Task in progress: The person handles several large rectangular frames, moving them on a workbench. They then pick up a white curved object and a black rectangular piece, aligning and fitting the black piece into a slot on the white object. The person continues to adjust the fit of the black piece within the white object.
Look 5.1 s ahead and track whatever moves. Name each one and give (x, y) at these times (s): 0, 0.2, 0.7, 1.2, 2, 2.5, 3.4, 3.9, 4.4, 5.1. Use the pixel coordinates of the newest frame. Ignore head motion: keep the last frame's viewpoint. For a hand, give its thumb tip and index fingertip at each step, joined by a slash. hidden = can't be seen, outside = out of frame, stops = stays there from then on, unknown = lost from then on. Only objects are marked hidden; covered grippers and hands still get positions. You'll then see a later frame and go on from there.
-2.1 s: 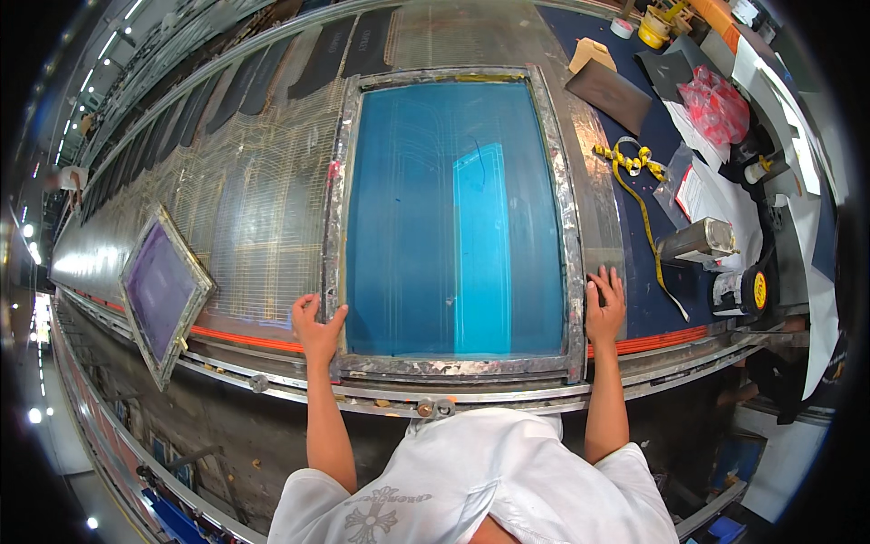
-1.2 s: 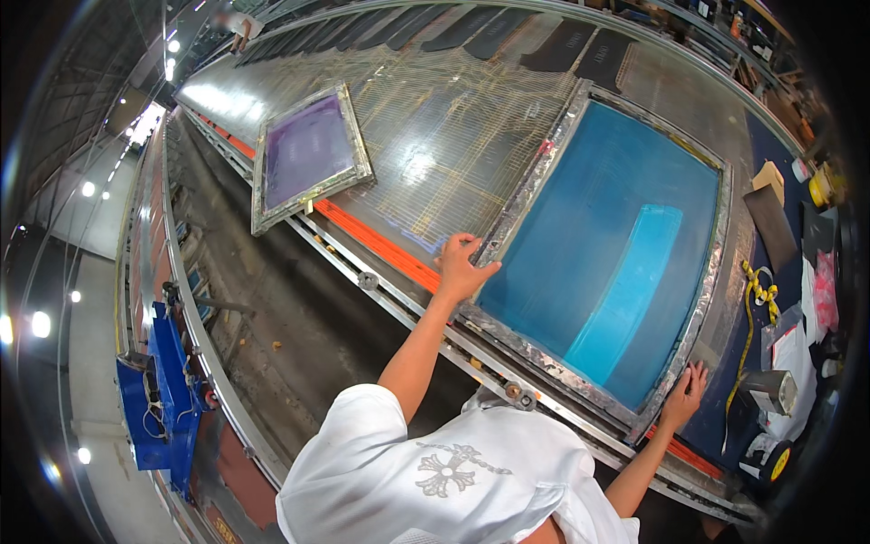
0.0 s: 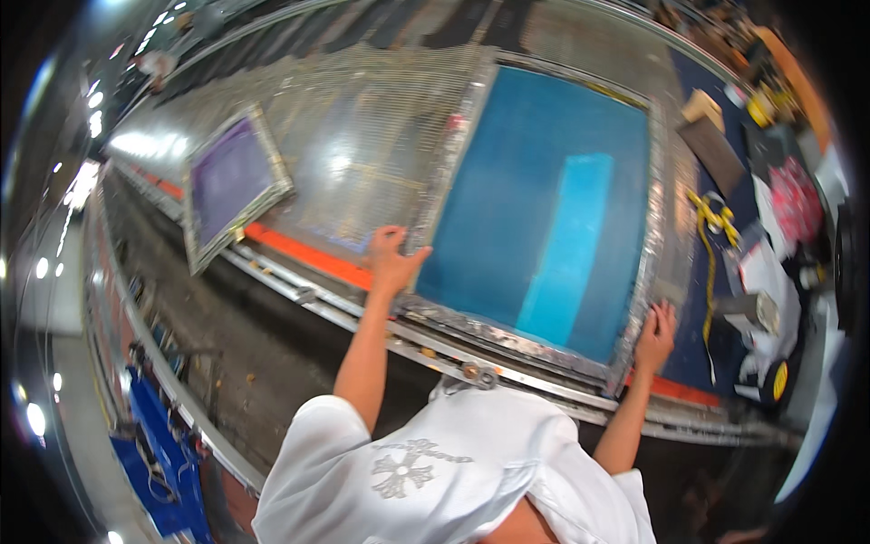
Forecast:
left hand: (423, 254)/(401, 234) (416, 252)/(394, 232) (421, 252)/(398, 235) (422, 252)/(400, 233) (412, 251)/(392, 231) (413, 250)/(391, 231) (415, 251)/(392, 233) (426, 253)/(403, 231) (263, 269)/(250, 260) (201, 251)/(201, 244)
right hand: (651, 311)/(652, 302) (645, 306)/(646, 297) (649, 306)/(649, 296) (650, 303)/(651, 294) (644, 306)/(646, 296) (645, 305)/(646, 296) (646, 307)/(647, 297) (650, 304)/(652, 295) (601, 286)/(605, 270) (311, 291)/(321, 273)

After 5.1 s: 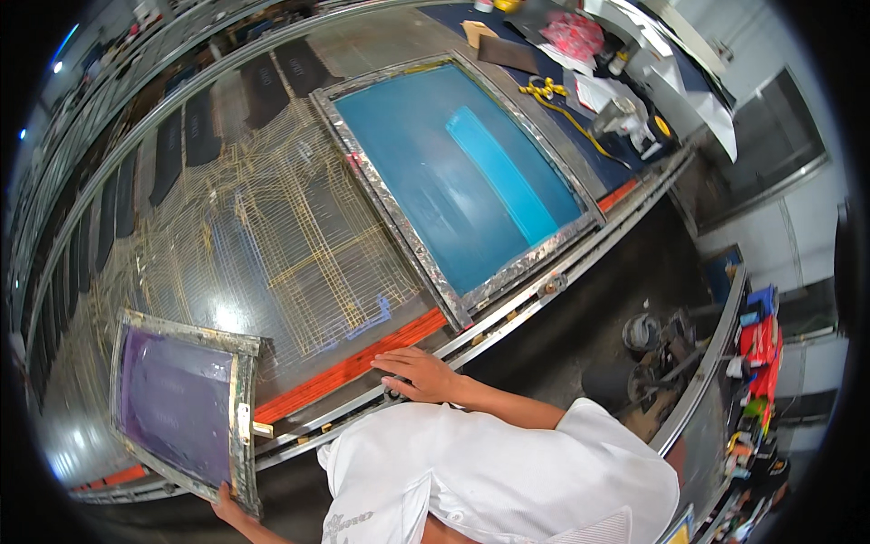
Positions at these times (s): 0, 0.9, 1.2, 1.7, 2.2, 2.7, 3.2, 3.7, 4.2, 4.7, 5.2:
purple screen printing frame: (177, 404) (205, 254) (218, 237) (204, 229) (201, 231) (194, 256) (236, 307) (235, 307) (237, 304) (245, 307) (252, 308)
left hand: (221, 483)/(211, 480) (227, 416)/(198, 401) (220, 412)/(191, 398) (214, 415)/(187, 406) (209, 412)/(184, 402) (212, 417)/(187, 403) (224, 419)/(215, 414) (221, 418)/(216, 415) (223, 418)/(219, 416) (227, 419)/(224, 417) (229, 413)/(225, 411)
right hand: (385, 384)/(374, 363) (432, 280)/(402, 286) (411, 288)/(403, 272) (411, 280)/(401, 264) (412, 281)/(403, 259) (373, 316)/(373, 286) (351, 350)/(365, 309) (353, 350)/(364, 312) (353, 351)/(367, 308) (358, 352)/(365, 312) (361, 369)/(375, 324)

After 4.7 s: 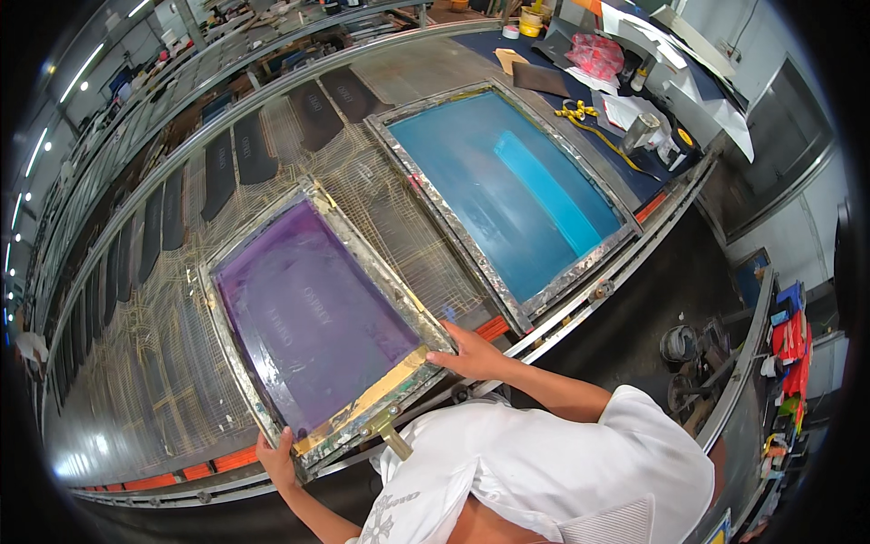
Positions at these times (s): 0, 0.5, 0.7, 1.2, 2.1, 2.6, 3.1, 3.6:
left hand: (285, 428)/(281, 426) (285, 422)/(280, 421) (283, 420)/(278, 420) (269, 419)/(259, 416) (270, 418)/(256, 420) stops
right hand: (428, 358)/(431, 322) (428, 375)/(438, 334) (423, 381)/(433, 336) (424, 405)/(417, 353) (447, 387)/(442, 377) (453, 380)/(448, 371) (451, 374)/(447, 368) (452, 369)/(448, 364)

